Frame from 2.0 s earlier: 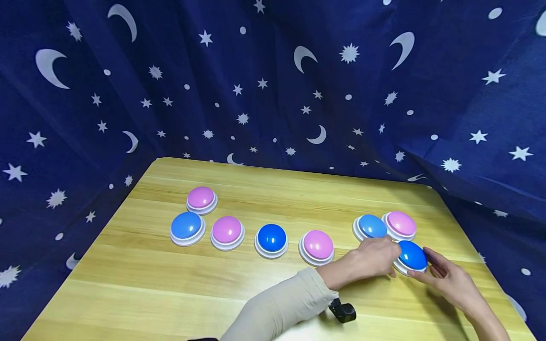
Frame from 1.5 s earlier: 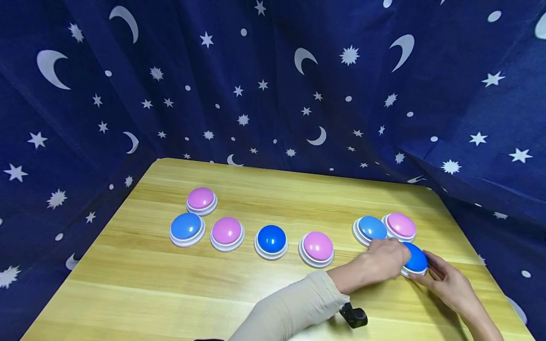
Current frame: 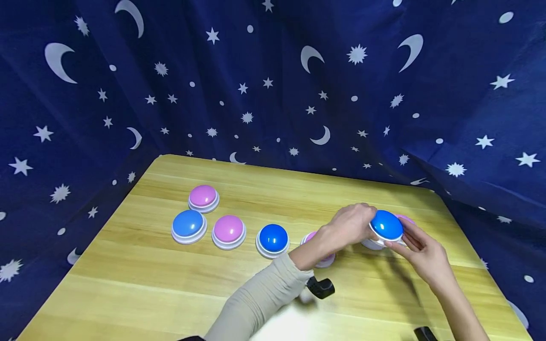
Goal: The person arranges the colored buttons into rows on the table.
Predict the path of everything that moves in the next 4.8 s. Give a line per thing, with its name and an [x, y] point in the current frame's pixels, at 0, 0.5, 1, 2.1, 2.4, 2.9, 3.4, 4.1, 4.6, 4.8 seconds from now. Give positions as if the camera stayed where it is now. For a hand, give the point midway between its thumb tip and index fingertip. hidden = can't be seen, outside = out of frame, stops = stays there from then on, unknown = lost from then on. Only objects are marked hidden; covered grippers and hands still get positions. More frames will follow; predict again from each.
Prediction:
dark blue button: [386, 227] [322, 196] [267, 188] [237, 202] stops
left hand: [384, 233] [320, 204] [265, 194] [233, 208] [234, 209] [263, 198] [338, 215] [370, 238] stops
right hand: [402, 231] [336, 199] [278, 189] [248, 202] [248, 202] [279, 191] [370, 200] [394, 232] [394, 238] [393, 238]

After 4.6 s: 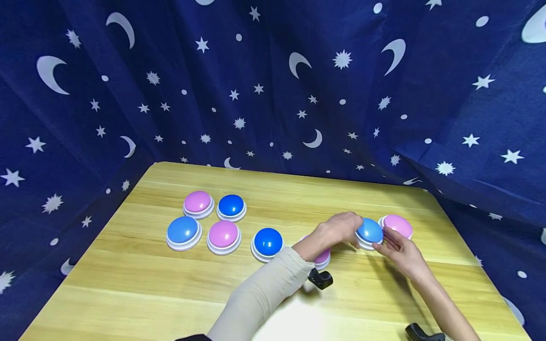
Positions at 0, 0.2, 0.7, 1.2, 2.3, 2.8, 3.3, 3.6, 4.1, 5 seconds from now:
light blue button: [369, 233] [368, 233] [368, 232] [356, 218] [273, 203] [270, 207] stops
left hand: [367, 243] [367, 242] [367, 240] [353, 225] [272, 211] [269, 214] [268, 215] [268, 215] [306, 205] [395, 241]
right hand: [387, 238] [387, 238] [384, 239] [371, 223] [287, 203] [284, 206] [281, 206] [283, 205] [317, 193] [420, 228]

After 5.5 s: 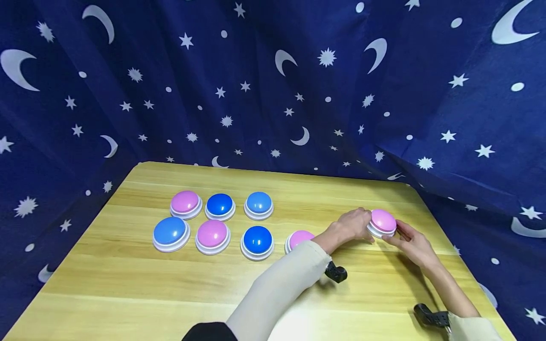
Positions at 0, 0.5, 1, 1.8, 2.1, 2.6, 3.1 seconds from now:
pink button: [382, 223] [382, 222] [381, 222] [373, 210] [358, 204] [328, 198] hidden
left hand: [380, 235] [379, 229] [382, 227] [373, 214] [358, 207] [329, 203] unknown
right hand: [399, 229] [398, 229] [397, 228] [390, 215] [375, 207] [344, 201] unknown

